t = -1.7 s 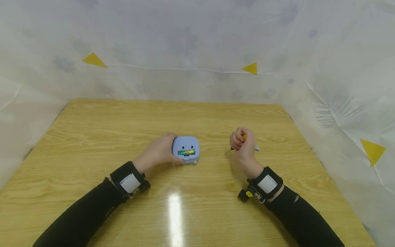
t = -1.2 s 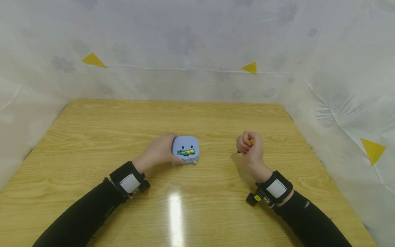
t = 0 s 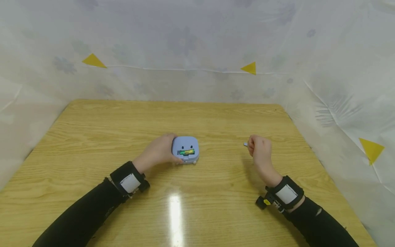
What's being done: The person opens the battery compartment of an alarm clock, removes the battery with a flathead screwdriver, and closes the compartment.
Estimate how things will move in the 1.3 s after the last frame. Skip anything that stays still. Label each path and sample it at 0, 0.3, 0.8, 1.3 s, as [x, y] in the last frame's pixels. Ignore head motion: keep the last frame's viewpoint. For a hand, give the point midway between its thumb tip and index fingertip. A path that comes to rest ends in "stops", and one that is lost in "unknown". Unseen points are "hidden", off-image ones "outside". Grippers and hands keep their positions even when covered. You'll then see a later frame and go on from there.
yellow-handled screwdriver: [249, 150] [247, 150] [245, 149] [238, 151]
right hand: [256, 143] [251, 143] [243, 146] [233, 151]

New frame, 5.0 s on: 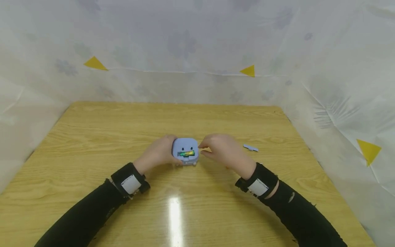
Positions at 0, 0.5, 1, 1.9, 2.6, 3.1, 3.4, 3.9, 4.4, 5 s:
green and gold battery: [187, 154] [187, 154] [187, 154] [187, 154] [191, 151] [197, 143] [206, 138] [223, 137] [229, 146] hidden
right hand: [202, 152] [195, 155] [193, 154] [194, 153] [196, 151] [203, 142] [212, 138] [229, 138] [235, 146] unknown

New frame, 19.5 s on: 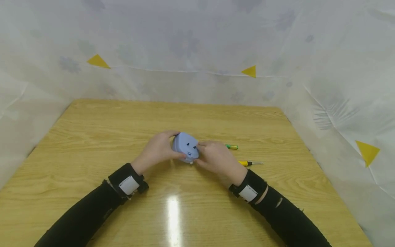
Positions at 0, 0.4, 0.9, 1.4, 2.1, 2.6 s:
left hand: [185, 144] [190, 143] [195, 143] stops
right hand: [198, 157] [198, 159] [196, 160] [201, 151] [194, 144] unknown

